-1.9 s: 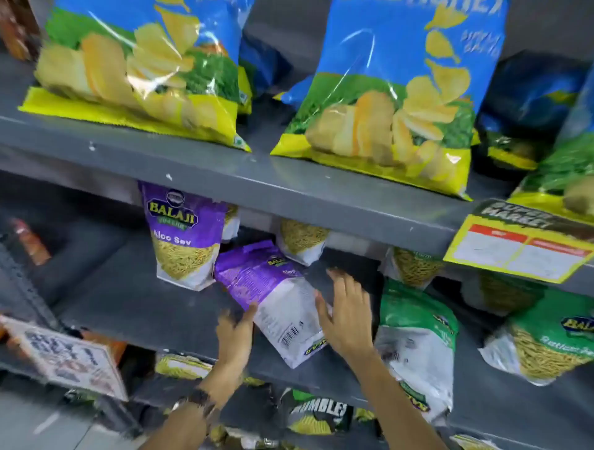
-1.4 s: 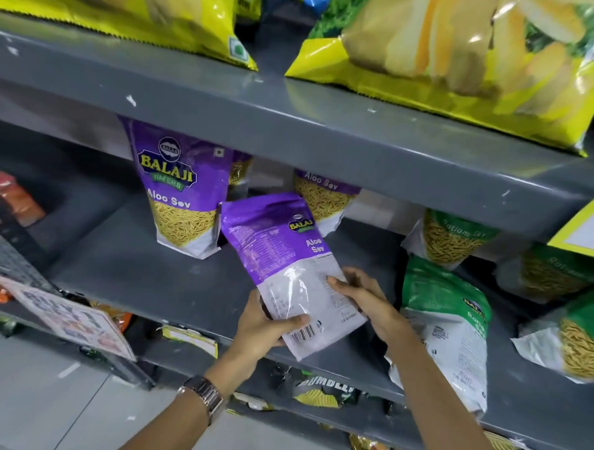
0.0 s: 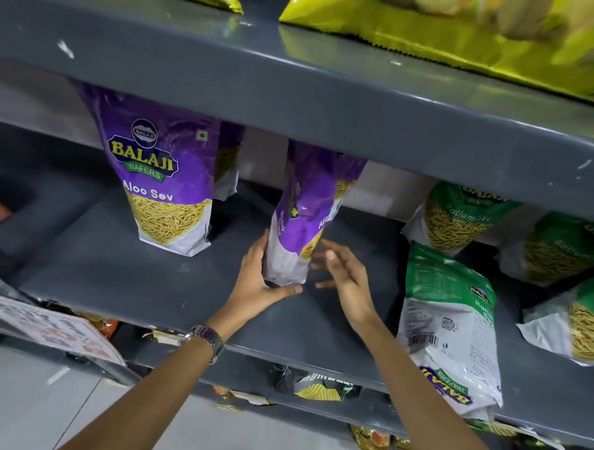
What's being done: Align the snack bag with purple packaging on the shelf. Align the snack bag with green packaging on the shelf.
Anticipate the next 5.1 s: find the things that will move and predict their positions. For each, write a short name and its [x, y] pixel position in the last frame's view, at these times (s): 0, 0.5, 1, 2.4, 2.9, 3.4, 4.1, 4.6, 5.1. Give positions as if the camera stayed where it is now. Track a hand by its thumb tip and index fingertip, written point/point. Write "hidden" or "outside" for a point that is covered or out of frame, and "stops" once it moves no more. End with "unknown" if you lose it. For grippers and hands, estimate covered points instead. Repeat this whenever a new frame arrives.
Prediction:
green Balaji Ratlami Sev bag: [450, 327] [450, 327] [450, 327] [450, 327] [450, 330] [496, 288] [499, 279] [501, 276] [494, 277]
left hand: [304, 289]/[278, 230] [290, 269]/[272, 236] [265, 260]/[259, 227] [298, 289]/[279, 261] [453, 345]/[431, 337] [471, 326]/[453, 278] [450, 298]/[434, 275] [502, 333]/[471, 273] [484, 327]/[450, 271]
right hand: [325, 251]/[319, 243] [296, 249]/[342, 211] [314, 257]/[335, 228] [368, 267]/[400, 243] [480, 335]/[506, 362] [520, 308]/[550, 290] [508, 296]/[535, 281] [529, 303]/[530, 283] [497, 293]/[522, 268]

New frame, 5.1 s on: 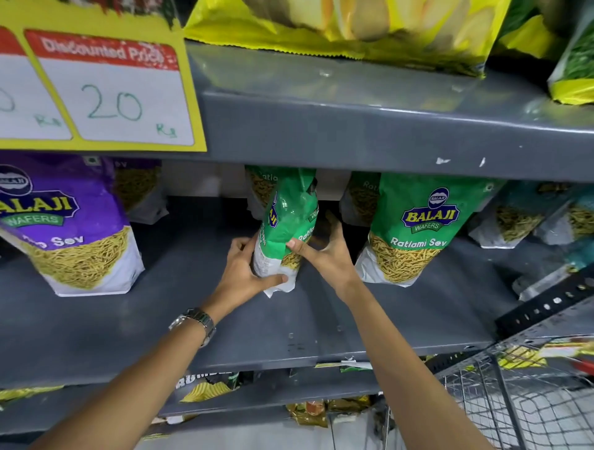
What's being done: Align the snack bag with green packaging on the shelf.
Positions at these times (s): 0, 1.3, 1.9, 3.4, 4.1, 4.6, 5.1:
green Balaji Ratlami Sev bag: [418, 228] [418, 228] [418, 228] [433, 239] [448, 263] [451, 263] [459, 265]
left hand: [288, 279]/[267, 235] [264, 267]/[258, 235] [263, 268]/[253, 239] [413, 289]/[395, 270] [424, 315]/[402, 295] [428, 316]/[405, 295] [289, 271]/[241, 250]
right hand: [286, 245]/[315, 215] [293, 261]/[326, 231] [295, 260]/[314, 234] [443, 279]/[447, 261] [457, 302]/[458, 284] [458, 306]/[456, 286] [332, 318]/[340, 297]

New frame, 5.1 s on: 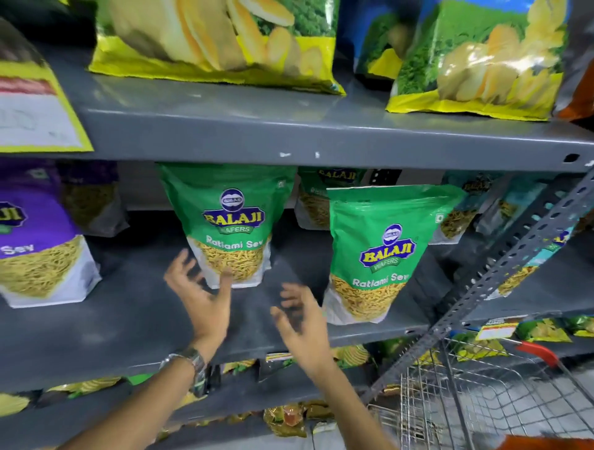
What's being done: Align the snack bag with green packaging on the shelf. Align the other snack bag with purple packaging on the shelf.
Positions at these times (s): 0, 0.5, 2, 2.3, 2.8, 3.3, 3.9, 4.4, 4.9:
purple Balaji Aloo Sev bag: [35, 237] [35, 237] [35, 237] [35, 237] [35, 237] [35, 237] [32, 225] outside outside
green Balaji Ratlami Sev bag: [230, 223] [235, 222] [240, 264] [238, 266] [238, 266] [241, 270] stops
left hand: [231, 268]/[189, 252] [221, 267]/[208, 243] [218, 323]/[204, 290] [217, 325]/[204, 291] [211, 325]/[183, 275] outside outside outside outside
right hand: [272, 307]/[279, 288] [246, 268]/[260, 238] [255, 318]/[270, 286] [253, 320]/[267, 287] [253, 322]/[277, 280] [84, 336]/[89, 315] [50, 274]/[76, 248] outside/[58, 281] [7, 334]/[52, 297]

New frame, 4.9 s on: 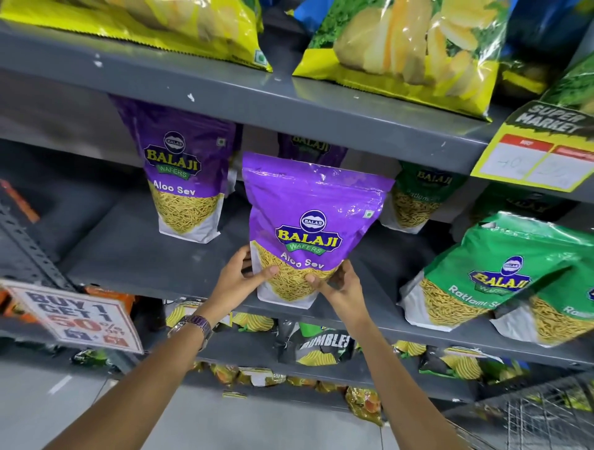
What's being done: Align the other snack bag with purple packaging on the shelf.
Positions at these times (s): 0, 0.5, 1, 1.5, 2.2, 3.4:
purple Balaji Aloo Sev bag: [182, 170] [182, 170] [182, 170] [178, 167] [161, 198] [145, 200]
left hand: [277, 268]/[266, 248] [256, 263]/[236, 233] [154, 196]/[124, 178] [158, 197]/[153, 189] [133, 231]/[132, 222] [93, 225]/[81, 199]
right hand: [308, 278]/[323, 259] [317, 282]/[349, 265] [192, 236]/[221, 213] [196, 217]/[206, 201] [184, 249]/[196, 232] [186, 246]/[206, 226]

